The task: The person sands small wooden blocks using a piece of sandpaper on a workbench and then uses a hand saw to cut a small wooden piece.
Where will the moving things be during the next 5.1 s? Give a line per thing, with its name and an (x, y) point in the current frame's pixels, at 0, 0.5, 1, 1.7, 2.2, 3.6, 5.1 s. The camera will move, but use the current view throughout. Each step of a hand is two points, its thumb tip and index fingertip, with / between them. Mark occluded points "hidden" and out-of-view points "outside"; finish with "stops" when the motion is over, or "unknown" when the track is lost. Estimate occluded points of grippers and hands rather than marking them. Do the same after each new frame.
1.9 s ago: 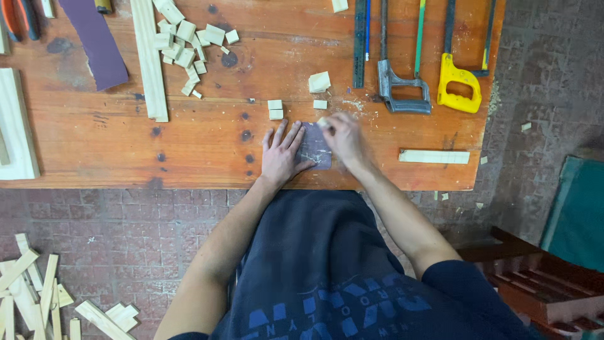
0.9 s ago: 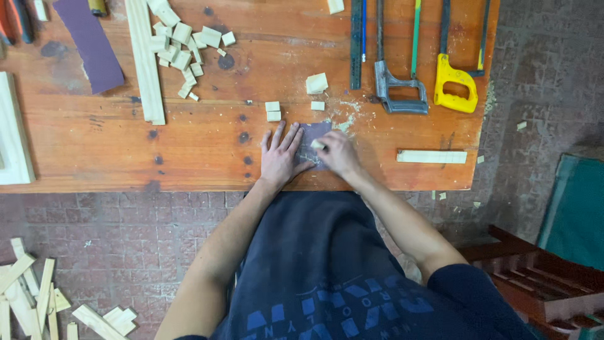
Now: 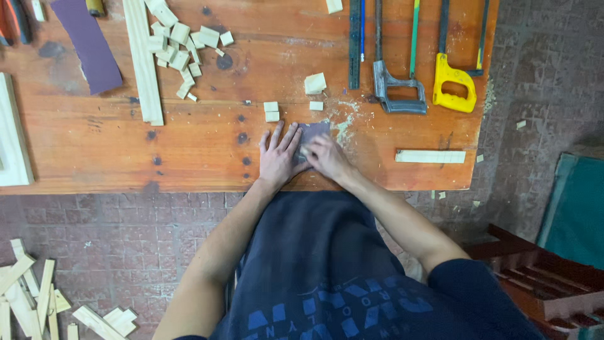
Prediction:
small pale wooden block: (305, 150) (319, 135) (305, 143) (315, 140) (309, 139) (320, 126) (307, 136)
right hand: (306, 156)/(303, 150) (320, 142)/(318, 135) (306, 149)/(305, 146) (313, 144)/(311, 136) (307, 143)/(307, 139) (317, 131)/(317, 126) (305, 136)/(303, 134)

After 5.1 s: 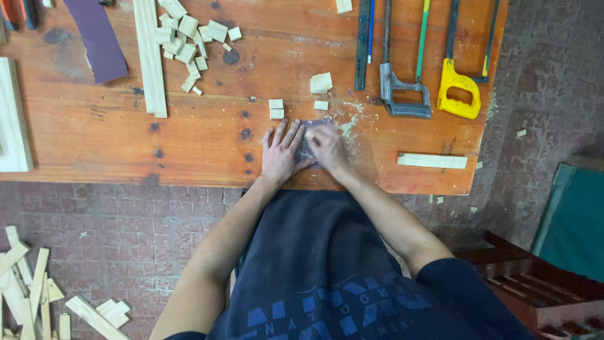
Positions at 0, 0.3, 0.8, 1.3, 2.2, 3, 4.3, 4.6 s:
small pale wooden block: (310, 135) (309, 136) (321, 126) (314, 136) (319, 143) (313, 141) (324, 125) (318, 128)
right hand: (308, 135)/(306, 133) (308, 137)/(307, 135) (319, 130)/(320, 125) (313, 141)/(313, 136) (318, 146)/(322, 141) (311, 143)/(308, 138) (329, 132)/(322, 126) (325, 135)/(316, 131)

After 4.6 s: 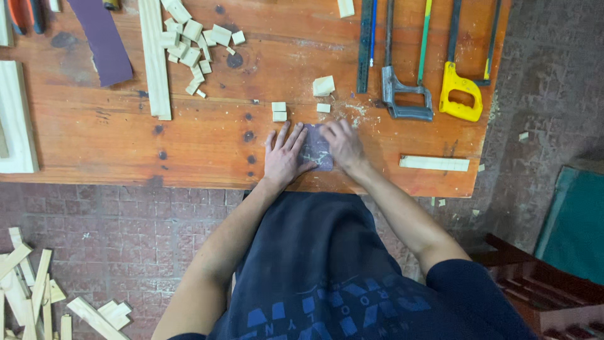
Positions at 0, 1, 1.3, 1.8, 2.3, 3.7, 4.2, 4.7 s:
small pale wooden block: (322, 129) (314, 147) (313, 148) (319, 132) (315, 149) (327, 134) (325, 130) (326, 105)
left hand: (314, 166)/(306, 130) (314, 165)/(307, 130) (313, 166)/(307, 130) (314, 165)/(306, 130) (316, 166)/(306, 130) (324, 153)/(314, 128) (319, 134)/(318, 130) (320, 123)/(316, 114)
right hand: (328, 136)/(320, 132) (312, 150)/(312, 146) (310, 150)/(309, 148) (317, 136)/(315, 131) (314, 154)/(313, 149) (326, 135)/(329, 126) (327, 136)/(330, 126) (331, 111)/(331, 104)

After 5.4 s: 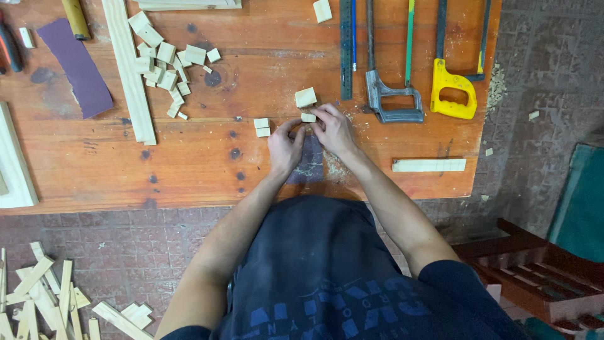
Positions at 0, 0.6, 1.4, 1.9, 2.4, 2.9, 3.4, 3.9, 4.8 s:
small pale wooden block: (308, 117) (307, 122) (276, 126) (278, 122) (276, 128) stops
square purple sandpaper: (307, 159) (307, 159) (307, 159) (307, 159) (307, 159) (302, 158) (305, 168) (306, 157) (326, 153)
left hand: (304, 128)/(303, 120) (305, 131)/(303, 123) (280, 159)/(279, 155) (281, 161)/(280, 158) (282, 161)/(280, 157) (282, 160)/(280, 156) (301, 153)/(299, 151) (305, 147)/(305, 149) (310, 147)/(307, 148)
right hand: (312, 123)/(311, 112) (309, 128)/(308, 118) (280, 133)/(277, 124) (283, 128)/(279, 119) (280, 134)/(276, 125) (313, 151)/(313, 143) (311, 160)/(314, 152) (339, 143)/(321, 154) (368, 132)/(345, 137)

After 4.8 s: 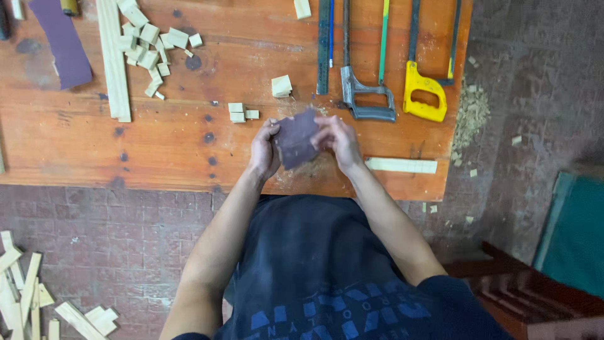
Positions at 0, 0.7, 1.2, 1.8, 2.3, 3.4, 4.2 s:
square purple sandpaper: (298, 139) (278, 141) (281, 146) stops
short pale wooden strip: (401, 165) (401, 165) (401, 165) (401, 165) (401, 165) (412, 166) (434, 163)
left hand: (280, 128)/(278, 129) (274, 139)/(270, 135) (266, 142)/(265, 137) (261, 155)/(257, 148) (283, 159)/(280, 160) (400, 174)/(406, 162) (433, 173)/(440, 155)
right hand: (336, 115)/(315, 121) (316, 121)/(288, 140) (293, 146)/(302, 138) (295, 146)/(295, 139) (309, 151)/(307, 146) (430, 180)/(446, 165) (458, 175)/(463, 165)

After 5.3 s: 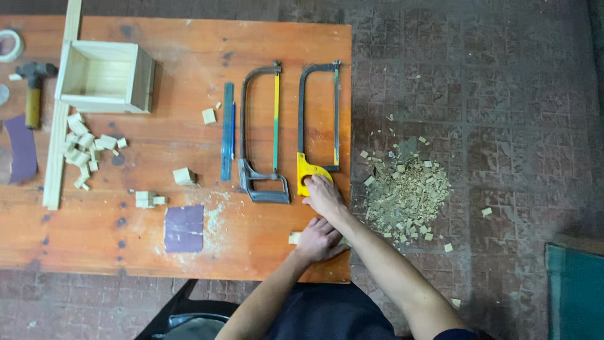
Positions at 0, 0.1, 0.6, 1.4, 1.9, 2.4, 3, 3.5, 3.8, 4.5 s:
short pale wooden strip: (319, 240) (319, 239) (325, 240) (329, 242) stops
yellow-handled hacksaw: (318, 154) (318, 154) (353, 158) (391, 258) (389, 250) (382, 243) (378, 244) (378, 244) (378, 243) (372, 215)
left hand: (346, 246)/(336, 236) (345, 246)/(334, 236) (342, 248)/(342, 234) (348, 252)/(348, 238) (353, 249)/(351, 235) (353, 246)/(354, 233) (351, 246)/(354, 232) (352, 246)/(354, 233) (353, 246)/(352, 234) (351, 247)/(345, 236)
right hand: (304, 203)/(306, 183) (304, 198)/(308, 185) (347, 194)/(359, 193) (387, 299)/(385, 321) (381, 289)/(380, 310) (376, 284)/(376, 299) (373, 288)/(373, 299) (372, 287)/(374, 300) (373, 286)/(374, 300) (361, 252)/(362, 267)

